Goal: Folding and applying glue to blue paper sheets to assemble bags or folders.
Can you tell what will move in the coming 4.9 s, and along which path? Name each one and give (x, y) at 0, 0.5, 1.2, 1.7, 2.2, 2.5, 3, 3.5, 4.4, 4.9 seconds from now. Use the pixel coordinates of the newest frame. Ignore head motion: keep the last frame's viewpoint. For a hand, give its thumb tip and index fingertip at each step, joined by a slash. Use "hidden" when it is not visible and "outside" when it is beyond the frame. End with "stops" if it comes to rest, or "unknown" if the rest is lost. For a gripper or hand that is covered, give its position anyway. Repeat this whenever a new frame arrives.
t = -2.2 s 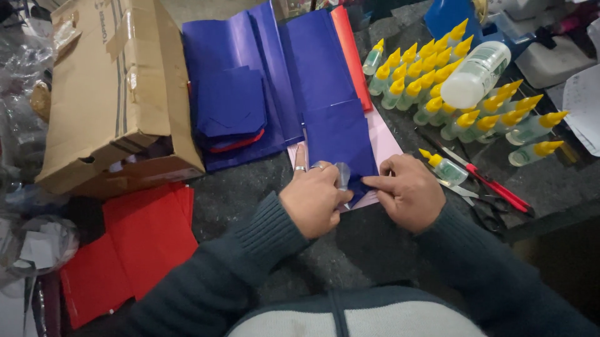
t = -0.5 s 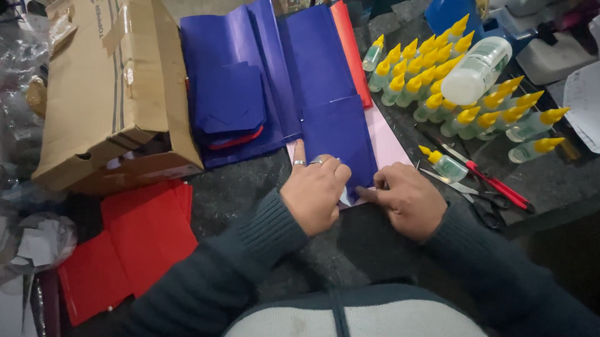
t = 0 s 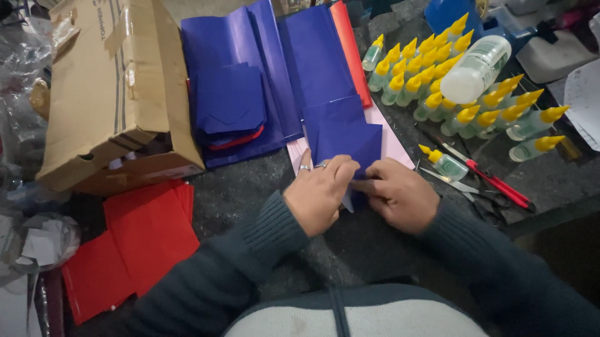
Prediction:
small glue bottle with yellow nozzle: (445, 164) (445, 164) (445, 164) (445, 164) (445, 164) (445, 164) (445, 164) (445, 164) (443, 164) (428, 170)
left hand: (336, 202)/(353, 166) (304, 205)/(315, 167) (329, 245)/(318, 179) (335, 260)/(321, 183) (330, 261)/(322, 184) (326, 258)/(326, 187) (330, 259)/(333, 200) (324, 257)/(333, 201) (326, 251)/(326, 194) (325, 241)/(327, 193)
right hand: (373, 203)/(352, 186) (359, 202)/(348, 195) (358, 204)/(342, 194) (363, 195)/(345, 185) (362, 194)/(334, 179) (362, 195)/(335, 181) (361, 195)/(333, 180) (355, 188)/(338, 167) (436, 166)/(442, 144) (431, 174)/(423, 150)

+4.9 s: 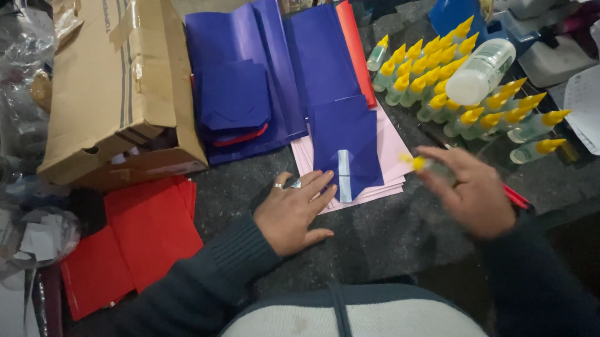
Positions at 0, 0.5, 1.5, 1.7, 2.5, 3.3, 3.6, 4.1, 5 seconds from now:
small glue bottle with yellow nozzle: (431, 168) (378, 181) (375, 184) (383, 173) (378, 189) (379, 181) (368, 183) stops
left hand: (327, 236)/(330, 189) (325, 240)/(335, 193) (322, 241)/(328, 189) (320, 240)/(327, 191) (346, 227)/(347, 204) (255, 199)/(249, 196) (307, 202)/(324, 178) stops
right hand: (433, 171)/(426, 148) (369, 188)/(373, 177) (364, 190)/(369, 183) (375, 180)/(379, 170) (382, 189)/(372, 181) (372, 186)/(373, 179) (360, 190)/(363, 177) (356, 188)/(358, 179) (356, 186)/(360, 178)

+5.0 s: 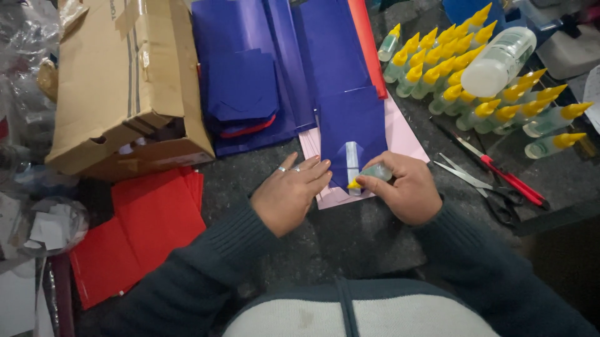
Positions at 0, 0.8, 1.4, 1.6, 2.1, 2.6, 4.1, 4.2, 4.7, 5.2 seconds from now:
small glue bottle with yellow nozzle: (372, 174) (371, 175) (378, 143) (367, 136) (366, 135) (367, 136) (370, 133) (369, 133) (373, 131) (379, 130)
right hand: (362, 178)/(366, 170) (360, 180)/(364, 174) (368, 147)/(371, 143) (353, 140)/(360, 136) (352, 138)/(362, 133) (352, 140)/(362, 137) (354, 135)/(366, 134) (353, 135)/(365, 132) (358, 132)/(370, 130) (365, 131)/(375, 131)

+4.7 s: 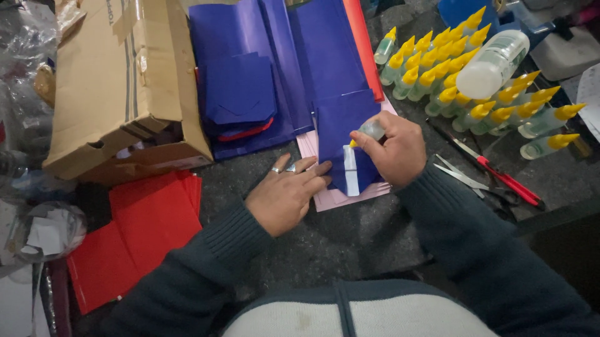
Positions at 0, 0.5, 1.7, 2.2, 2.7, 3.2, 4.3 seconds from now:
small glue bottle with yellow nozzle: (369, 132) (376, 130) (377, 132) (377, 131) (363, 140) (359, 140) (422, 142)
right hand: (355, 133)/(367, 131) (362, 132)/(371, 132) (362, 133)/(372, 134) (361, 134)/(372, 134) (347, 145)/(357, 141) (345, 147)/(352, 144) (420, 151)/(429, 138)

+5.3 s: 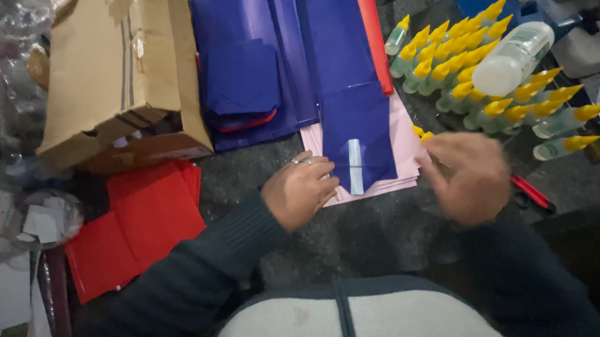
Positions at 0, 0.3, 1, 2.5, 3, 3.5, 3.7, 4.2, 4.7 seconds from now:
small glue bottle with yellow nozzle: (435, 146) (440, 148) (397, 200) (397, 175) (397, 171) (396, 178) (396, 171) (397, 179) (387, 172)
right hand: (413, 169)/(416, 161) (432, 157)/(442, 137) (410, 185)/(407, 174) (386, 179)/(393, 169) (387, 177)/(392, 168) (388, 185)/(393, 175) (387, 175)/(391, 168) (388, 185)/(393, 176) (378, 176)/(383, 171)

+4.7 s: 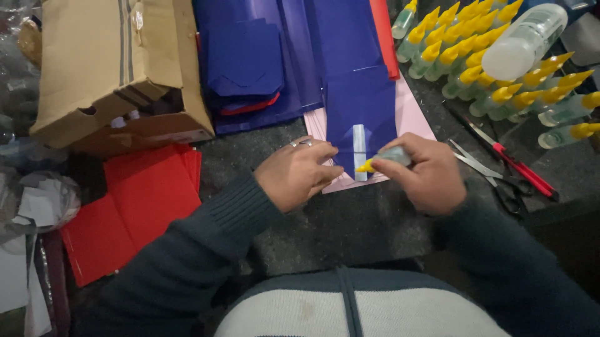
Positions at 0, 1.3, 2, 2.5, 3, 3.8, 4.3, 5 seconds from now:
folded blue paper bag: (361, 129) (361, 129) (361, 128) (361, 128) (356, 130) (356, 142) stops
small glue bottle with yellow nozzle: (387, 159) (377, 155) (378, 159) (417, 135) (441, 147) stops
left hand: (330, 183)/(339, 171) (322, 178)/(332, 166) (320, 178)/(330, 165) (318, 178)/(328, 166) (332, 176)/(333, 163) (333, 190)/(330, 176) (338, 193)/(334, 182) (343, 183)/(337, 179)
right hand: (378, 163)/(383, 158) (367, 157)/(372, 153) (367, 164)/(373, 159) (413, 138)/(412, 138) (434, 151)/(452, 142) (377, 189)/(376, 178) (376, 195)/(372, 183) (372, 186)/(377, 182)

